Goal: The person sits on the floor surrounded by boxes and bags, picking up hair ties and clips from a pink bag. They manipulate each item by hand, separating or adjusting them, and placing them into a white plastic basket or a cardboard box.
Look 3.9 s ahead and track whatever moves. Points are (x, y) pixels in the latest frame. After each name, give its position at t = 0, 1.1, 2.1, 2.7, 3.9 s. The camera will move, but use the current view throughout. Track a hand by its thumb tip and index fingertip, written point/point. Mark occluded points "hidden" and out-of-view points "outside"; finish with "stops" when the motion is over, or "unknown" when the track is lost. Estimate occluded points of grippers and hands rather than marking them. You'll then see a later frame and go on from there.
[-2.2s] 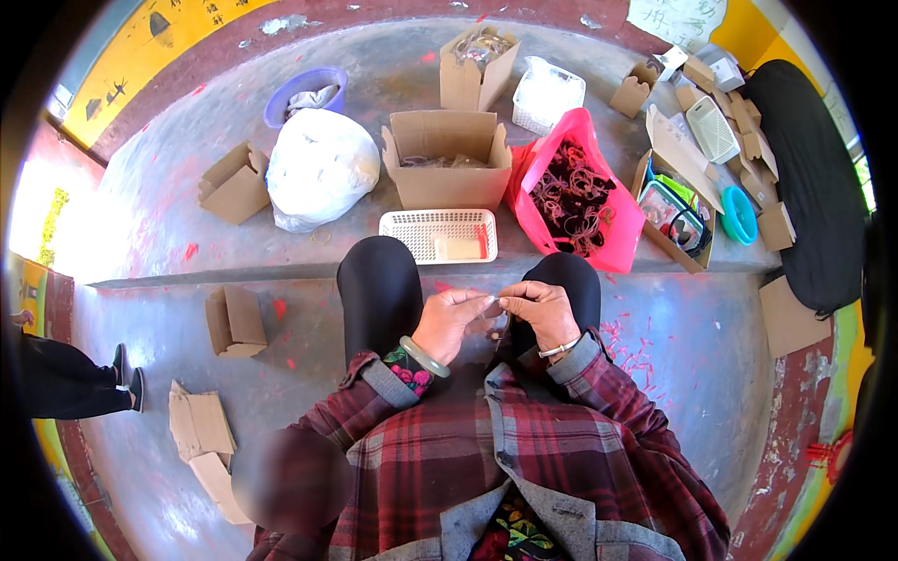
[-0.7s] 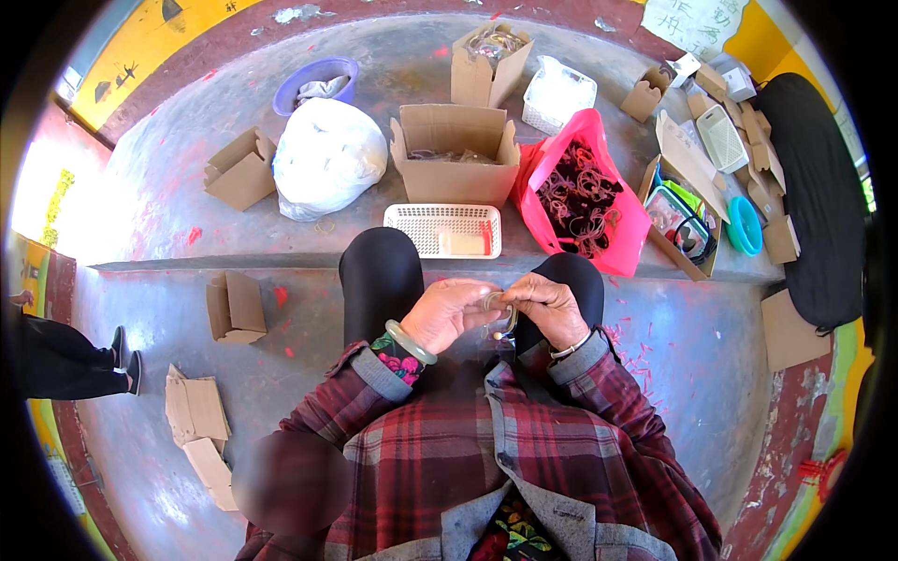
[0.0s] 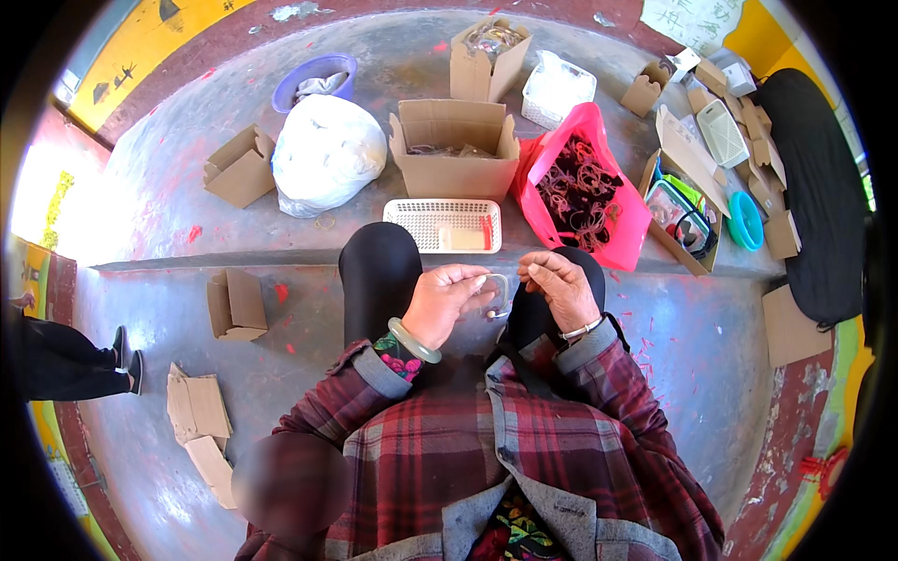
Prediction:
left hand: (479, 278)/(488, 273) (499, 296)/(498, 297) (492, 290)/(498, 292) (481, 277)/(488, 282) (487, 286)/(495, 283)
right hand: (533, 270)/(522, 268) (511, 289)/(509, 290) (518, 287)/(516, 289) (523, 279)/(517, 286) (525, 276)/(521, 285)

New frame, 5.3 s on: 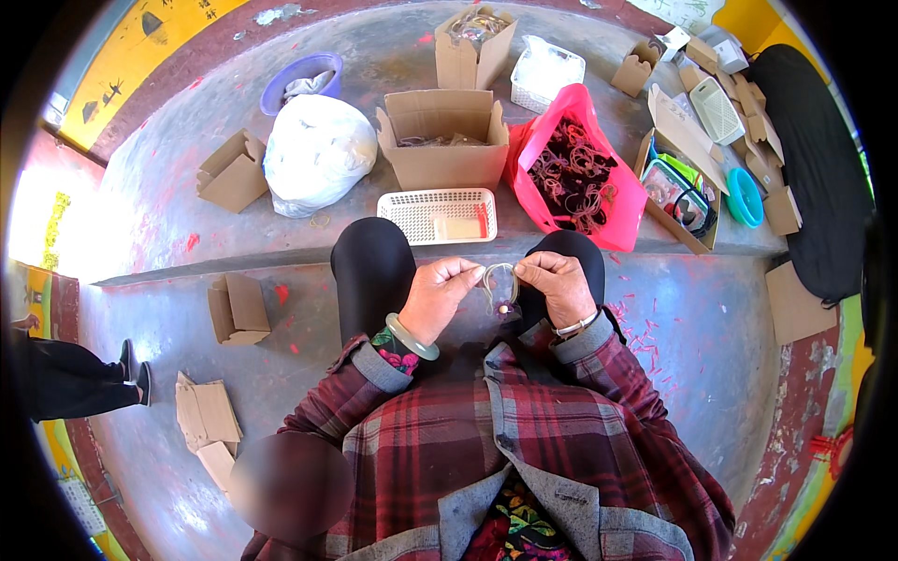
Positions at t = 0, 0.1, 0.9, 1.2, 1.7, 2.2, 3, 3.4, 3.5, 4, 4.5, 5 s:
beaded hair tie in a clear packet: (501, 288) (500, 287) (485, 271) (482, 252) (482, 131) (466, 143) stops
left hand: (477, 271)/(487, 278) (478, 270)/(487, 275) (476, 263)/(482, 264) (462, 241)/(471, 232) (455, 254)/(464, 254) (461, 259)/(468, 263) (462, 257)/(464, 276) (466, 257)/(471, 275) stops
right hand: (520, 267)/(516, 272) (519, 269)/(516, 273) (500, 281)/(498, 279) (503, 267)/(499, 266) (490, 134)/(491, 135) (512, 137)/(512, 147) (588, 202)/(590, 198) (587, 171)/(593, 178) (584, 168)/(592, 171) (541, 193)/(540, 184) (582, 174)/(576, 173) (583, 200)/(591, 189)

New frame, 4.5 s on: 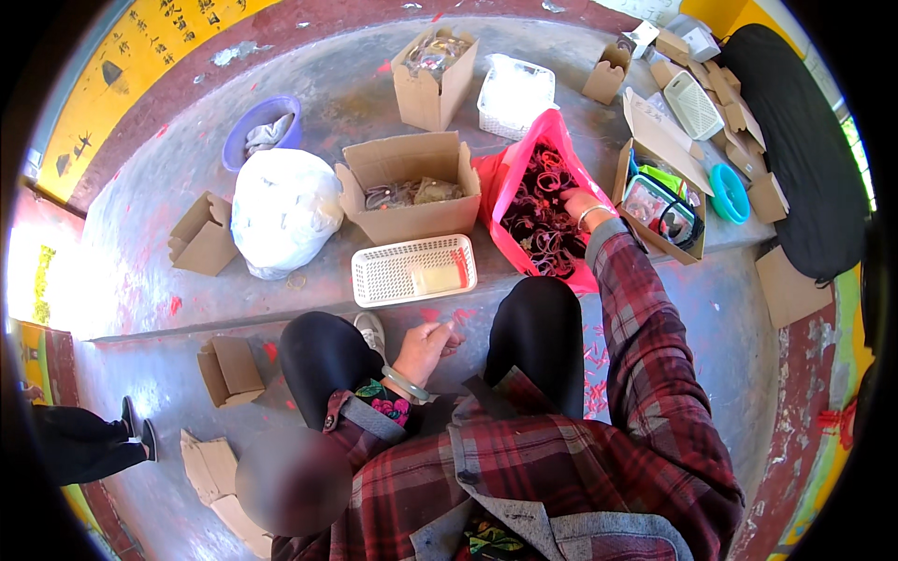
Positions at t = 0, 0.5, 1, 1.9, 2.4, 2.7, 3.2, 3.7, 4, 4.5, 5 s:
left hand: (450, 322)/(458, 339) (451, 321)/(458, 338) (449, 322)/(458, 337) (453, 322)/(461, 336) (454, 322)/(462, 338) (453, 321)/(462, 338) (450, 323)/(460, 336) (429, 302)/(431, 305) (425, 275)/(419, 268) (444, 279)/(436, 265) (439, 270)/(438, 269)
right hand: (566, 203)/(559, 201) (568, 229)/(576, 215) (558, 237)/(573, 217) (560, 193)/(563, 185) (580, 223)/(568, 202) (586, 212)/(576, 202) (542, 199)/(539, 198) (448, 291)/(453, 305) (463, 362)/(470, 356) (468, 354)/(470, 349) (468, 352)/(470, 346)

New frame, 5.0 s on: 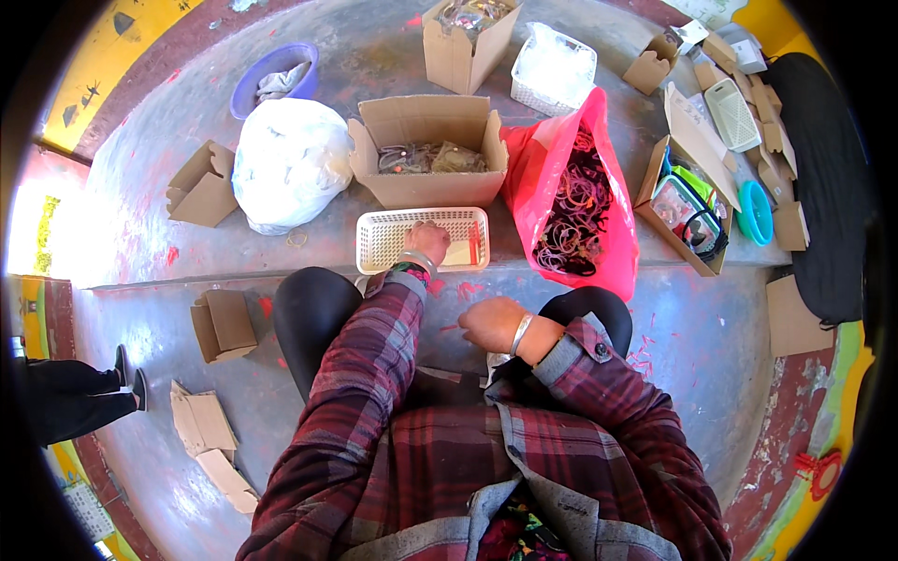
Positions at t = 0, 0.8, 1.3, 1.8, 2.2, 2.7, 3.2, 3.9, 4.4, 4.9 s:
small clear plastic bag with red strip: (457, 248) (458, 248) (468, 270) (457, 269) (457, 269) (462, 264) (459, 261) (467, 267) (470, 287) (493, 284)
left hand: (446, 242)/(444, 240) (457, 271)/(464, 269) (461, 285)/(466, 279) (456, 278)/(466, 278) (459, 280)/(467, 277) (461, 281)/(466, 274) (457, 279)/(465, 275) (451, 281)/(445, 279) (461, 292)/(460, 287) (486, 317)/(483, 286)
right hand: (469, 337)/(471, 330) (478, 266)/(469, 263) (476, 289)/(474, 291) (472, 293)/(471, 293) (473, 295)/(473, 294) (472, 290)/(475, 290) (475, 291)/(474, 291) (494, 270)/(485, 275) (498, 275)/(484, 285) (502, 282)/(505, 279)

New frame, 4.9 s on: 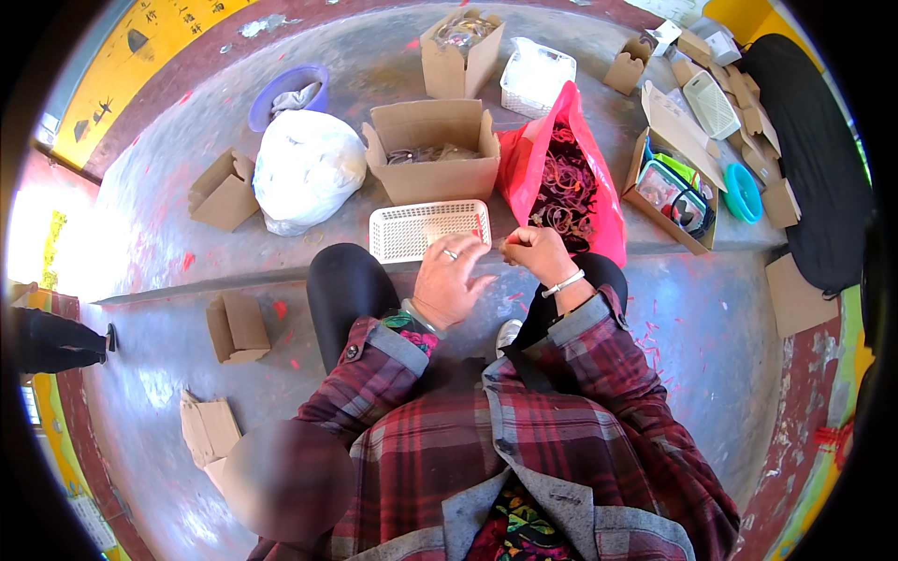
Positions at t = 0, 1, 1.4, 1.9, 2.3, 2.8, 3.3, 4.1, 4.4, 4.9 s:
small clear plastic bag with red strip: (494, 251) (510, 299) (500, 288) (507, 299) (507, 289) (508, 292) (503, 291) (504, 283) (500, 278) (488, 268)
left hand: (490, 278)/(484, 247) (508, 307)/(520, 321) (502, 291)/(515, 304) (500, 303)/(520, 300) (513, 319)/(527, 291) (503, 310)/(510, 304) (497, 299)/(506, 283) (502, 308)/(516, 287) (505, 293)/(520, 278) (484, 268)/(496, 265)
right hand: (502, 250)/(504, 251) (514, 294)/(515, 267) (516, 293)/(518, 289) (505, 309)/(503, 308) (508, 301)/(505, 301) (510, 302)/(508, 295) (512, 296)/(509, 295) (506, 300)/(511, 301) (514, 289)/(511, 283) (501, 294)/(496, 284)

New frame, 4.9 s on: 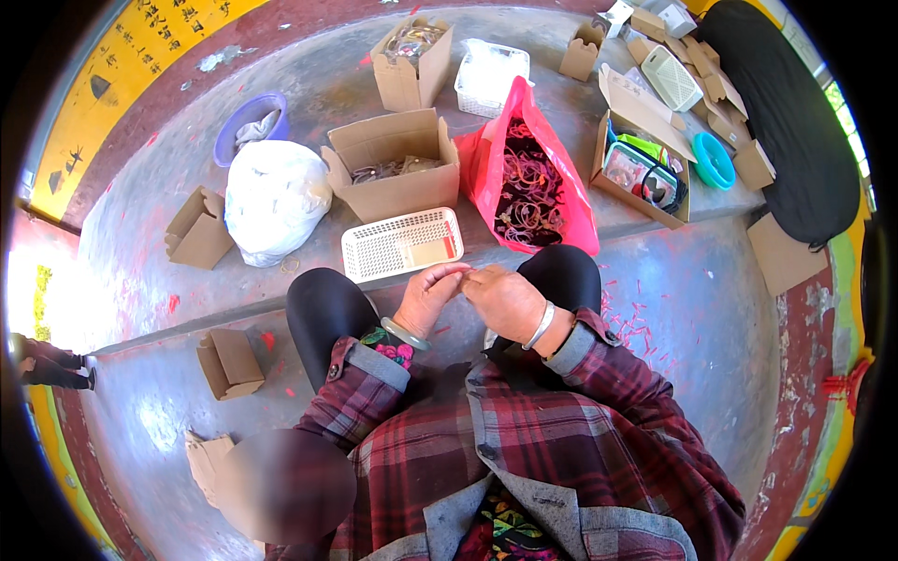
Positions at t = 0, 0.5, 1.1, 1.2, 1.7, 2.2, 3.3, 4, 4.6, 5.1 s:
small clear plastic bag with red strip: (460, 275) (446, 272) (445, 272) (444, 273) (446, 275) (450, 276) (455, 279) (457, 312) stops
tan hair tie with green bead: hidden hidden hidden hidden hidden (553, 215) (551, 212) (521, 294) (517, 309) (492, 300)
left hand: (456, 275)/(468, 270) (446, 274)/(453, 268) (450, 274)/(455, 266) (449, 275)/(454, 267) (450, 280)/(454, 272) (452, 277)/(458, 269) (454, 279)/(464, 272) (455, 311)/(470, 306) (453, 310)/(466, 304) (459, 313)/(461, 320)
right hand: (476, 299)/(470, 290) (483, 291)/(468, 277) (545, 228)/(548, 226) (545, 230)/(548, 229) (543, 232)/(546, 226) (555, 212)/(552, 202) (561, 201)/(554, 195) (527, 269)/(508, 272) (509, 289)/(490, 289) (486, 307)/(479, 295)

